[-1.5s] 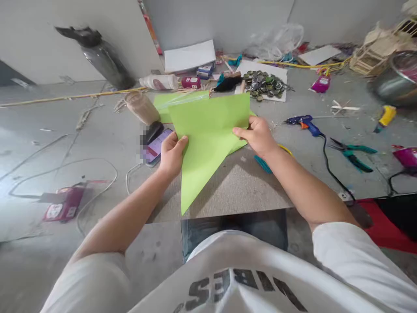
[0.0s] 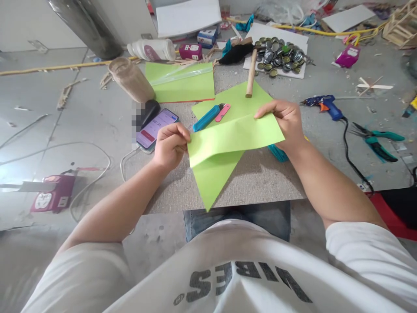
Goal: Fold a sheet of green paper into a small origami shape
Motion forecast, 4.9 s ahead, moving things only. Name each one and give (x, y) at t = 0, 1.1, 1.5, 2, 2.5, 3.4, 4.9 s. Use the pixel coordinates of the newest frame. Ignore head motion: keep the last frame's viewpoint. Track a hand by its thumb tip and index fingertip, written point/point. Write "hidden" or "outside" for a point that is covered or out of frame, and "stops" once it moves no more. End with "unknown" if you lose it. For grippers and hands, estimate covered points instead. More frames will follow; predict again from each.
cut sheet of green paper: (225, 150) (220, 190) (221, 187) (221, 189) (222, 191) (218, 196) (214, 206)
left hand: (188, 141)/(184, 141) (229, 177)/(216, 184) (229, 175)/(218, 177) (226, 157)/(210, 171) (229, 162)/(214, 175) (228, 161)/(213, 169) (222, 166)/(217, 176)
right hand: (253, 114)/(256, 119) (220, 164)/(228, 163) (217, 160)/(227, 157) (211, 164)/(222, 164) (213, 164)/(222, 166) (218, 162)/(219, 169) (215, 168)/(217, 154)

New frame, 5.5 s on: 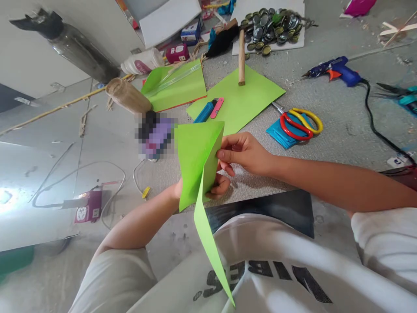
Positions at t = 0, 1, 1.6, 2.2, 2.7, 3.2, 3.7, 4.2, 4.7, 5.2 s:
cut sheet of green paper: (199, 178) (232, 174) (230, 160) (221, 153) (222, 154) (215, 162) (214, 168) (232, 187) stops
left hand: (221, 169)/(232, 179) (203, 143)/(201, 144) (197, 143)/(195, 142) (202, 154)/(203, 152) (202, 153)/(199, 158) (198, 164)/(200, 152) (199, 167)/(200, 165) (210, 168)/(206, 174) (217, 164)/(211, 173) (223, 164)/(212, 168)
right hand: (211, 165)/(218, 159) (216, 156)/(222, 156) (225, 149)/(223, 134) (232, 146)/(230, 150) (233, 145)/(223, 148) (222, 162)/(217, 169) (222, 164)/(217, 174) (221, 160)/(223, 171) (208, 162)/(218, 164) (213, 163)/(220, 169)

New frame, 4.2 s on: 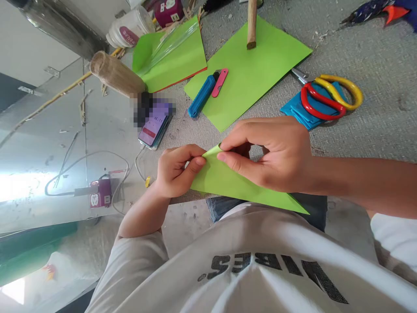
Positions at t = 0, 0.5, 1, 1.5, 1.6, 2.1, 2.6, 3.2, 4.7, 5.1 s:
cut sheet of green paper: (235, 182) (237, 178) (238, 181) (221, 155) (217, 151) (222, 169) (229, 181) (244, 146) (253, 154) (254, 137)
left hand: (207, 159)/(206, 164) (215, 155)/(212, 163) (224, 154)/(214, 158) (194, 135)/(193, 139) (188, 130)/(188, 134) (208, 143)/(206, 146) (215, 153)/(212, 158) (219, 146)/(213, 140) (210, 140)/(214, 142) (212, 146)/(216, 144)
right hand: (220, 150)/(223, 163) (205, 152)/(218, 154) (213, 152)/(221, 159) (224, 144)/(241, 142) (227, 138)/(247, 141) (225, 148)/(224, 150) (217, 151)/(217, 158) (233, 111)/(242, 112) (247, 122)/(245, 127) (227, 175)/(216, 151)

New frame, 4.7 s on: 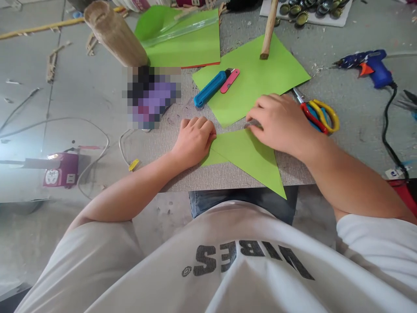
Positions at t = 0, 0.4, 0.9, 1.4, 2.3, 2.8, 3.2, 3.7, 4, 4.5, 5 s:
cut sheet of green paper: (248, 155) (252, 140) (239, 142) (242, 141) (293, 253) (228, 213) (225, 209) (239, 199) (237, 196) (250, 175) (257, 165)
left hand: (209, 134)/(212, 137) (211, 141)/(214, 139) (216, 146)/(218, 139) (215, 152)/(216, 137) (249, 210)/(239, 171) (219, 161)/(256, 162) (198, 176)/(258, 141) (235, 227)/(227, 163) (232, 219)/(227, 164) (209, 175)/(216, 156) (250, 178)/(245, 161)
right hand: (249, 124)/(245, 128) (220, 171)/(213, 146) (225, 171)/(225, 126) (237, 140)/(258, 112) (245, 232)/(253, 190) (235, 216)/(248, 176) (249, 209)/(256, 174) (246, 214)/(256, 172) (261, 193)/(254, 185) (273, 159)/(283, 170) (279, 155)/(297, 163)

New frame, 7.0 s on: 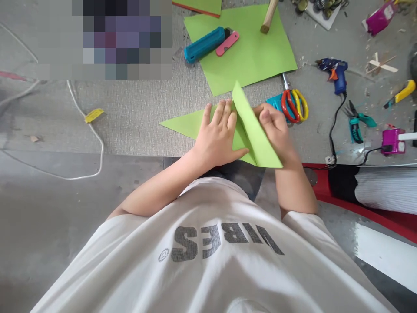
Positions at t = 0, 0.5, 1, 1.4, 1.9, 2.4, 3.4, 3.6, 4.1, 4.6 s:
cut sheet of green paper: (240, 132) (240, 130) (238, 130) (233, 130) (229, 141) (225, 138) (226, 138) (226, 136) (225, 146) (225, 150)
left hand: (245, 149)/(239, 112) (247, 148)/(240, 113) (247, 148)/(241, 111) (242, 136)/(233, 100) (222, 111)/(232, 109) (225, 120)/(233, 100) (222, 125)/(233, 99) (221, 124)/(231, 98) (221, 130)/(224, 106) (221, 132)/(226, 108)
right hand: (254, 112)/(250, 125) (236, 115)/(237, 103) (239, 116)/(230, 105) (240, 119)/(227, 106) (232, 122)/(223, 109) (232, 134)/(225, 117) (251, 181)/(242, 160) (257, 178)/(250, 168) (249, 165)/(242, 175) (249, 175)/(247, 187)

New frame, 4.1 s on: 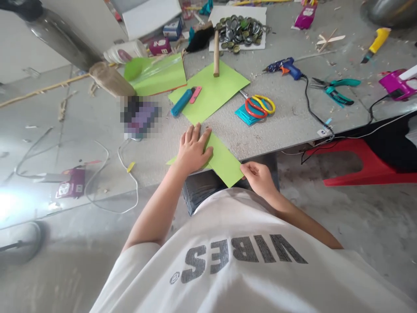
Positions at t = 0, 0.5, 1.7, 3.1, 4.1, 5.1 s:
cut sheet of green paper: (216, 156) (217, 159) (243, 130) (210, 127) (216, 121) (207, 131)
left hand: (210, 146)/(208, 129) (211, 147)/(210, 129) (186, 95)/(203, 97) (201, 109)/(208, 102) (204, 123)/(207, 113) (202, 121)/(200, 127)
right hand: (237, 163)/(240, 175) (242, 172)/(247, 184) (201, 99)/(217, 107) (211, 96)/(216, 101) (217, 96)/(235, 99) (204, 105)/(212, 108)

